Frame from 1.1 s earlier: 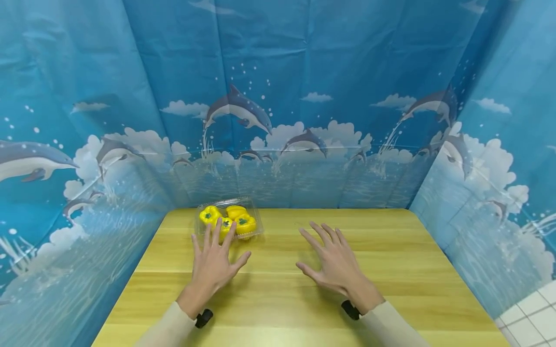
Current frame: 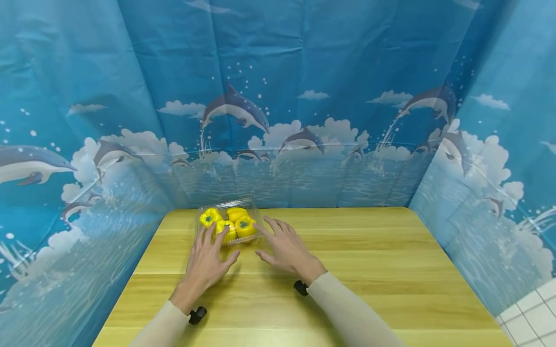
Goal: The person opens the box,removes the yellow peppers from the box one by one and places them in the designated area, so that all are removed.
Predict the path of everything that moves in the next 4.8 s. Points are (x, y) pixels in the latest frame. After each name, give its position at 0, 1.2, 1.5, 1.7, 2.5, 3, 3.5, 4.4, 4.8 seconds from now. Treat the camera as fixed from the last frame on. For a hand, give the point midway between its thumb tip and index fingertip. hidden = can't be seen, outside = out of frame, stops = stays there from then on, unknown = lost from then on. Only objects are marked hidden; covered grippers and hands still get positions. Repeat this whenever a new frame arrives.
clear plastic clamshell box: (229, 223) (243, 231) (249, 235) (252, 237) (267, 247) (276, 253) (282, 257) (292, 259) (293, 259)
yellow bell pepper: (226, 230) (240, 240) (244, 243) (247, 246) (261, 255) (270, 262) (276, 266) (283, 272) hidden
yellow bell pepper: (245, 227) (260, 238) (265, 242) (269, 244) (284, 255) (293, 262) (301, 266) (312, 263) (318, 262)
left hand: (241, 240) (252, 250) (255, 254) (258, 257) (269, 265) (275, 270) (281, 276) (273, 275) (267, 276)
right hand: (263, 238) (273, 247) (278, 250) (282, 253) (299, 265) (308, 272) (319, 277) (287, 273) (266, 279)

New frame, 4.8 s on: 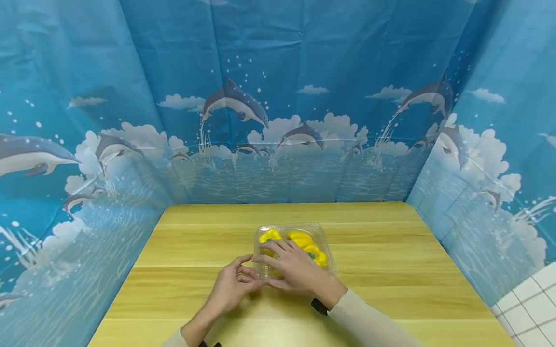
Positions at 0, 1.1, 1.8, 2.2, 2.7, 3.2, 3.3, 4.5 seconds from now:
right hand: (266, 272) (270, 273) (272, 267) (273, 268) (282, 268) (294, 265) (298, 264) (318, 257)

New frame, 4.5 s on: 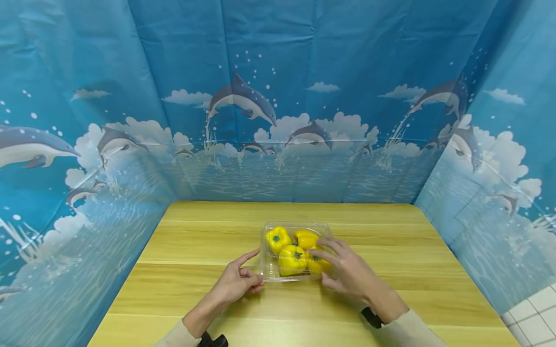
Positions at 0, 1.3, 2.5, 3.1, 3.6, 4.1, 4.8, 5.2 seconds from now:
right hand: (324, 262) (332, 238) (340, 209) (334, 212) (332, 222) (331, 223) (327, 227) (321, 236)

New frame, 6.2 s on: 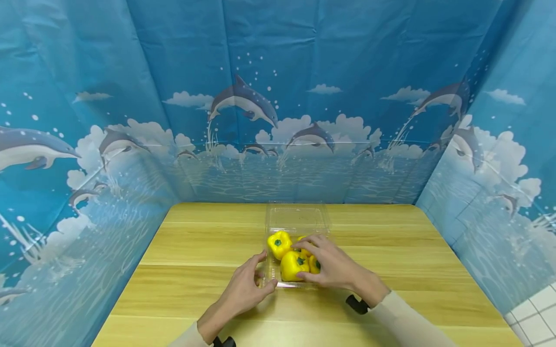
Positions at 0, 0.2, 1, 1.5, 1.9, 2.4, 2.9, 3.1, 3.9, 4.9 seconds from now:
yellow bell pepper: (295, 266) (295, 266) (295, 267) (294, 266) (296, 264) (299, 260) (303, 255) (306, 254) (319, 244) (337, 236)
right hand: (304, 262) (303, 263) (301, 264) (301, 264) (302, 262) (305, 258) (310, 255) (311, 253) (322, 241) (341, 233)

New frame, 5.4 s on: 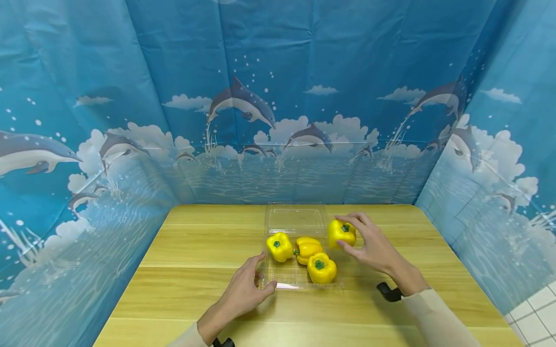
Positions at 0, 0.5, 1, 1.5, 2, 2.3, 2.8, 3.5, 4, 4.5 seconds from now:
yellow bell pepper: (341, 234) (350, 235) (354, 240) (355, 244) stops
right hand: (345, 230) (353, 230) (357, 234) (359, 238) (359, 240) (360, 239) (360, 238) (353, 240) (343, 246) (333, 253)

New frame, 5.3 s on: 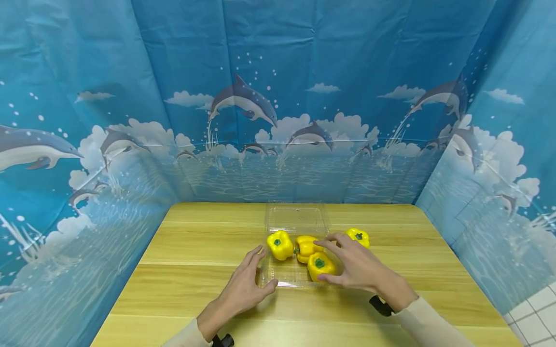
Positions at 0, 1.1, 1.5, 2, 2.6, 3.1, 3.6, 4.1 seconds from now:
yellow bell pepper: (322, 267) (321, 269) (321, 269) (322, 268) (324, 264) (327, 257) (333, 249) (340, 242)
right hand: (325, 260) (321, 267) (321, 268) (322, 267) (324, 262) (327, 254) (332, 247) (340, 240)

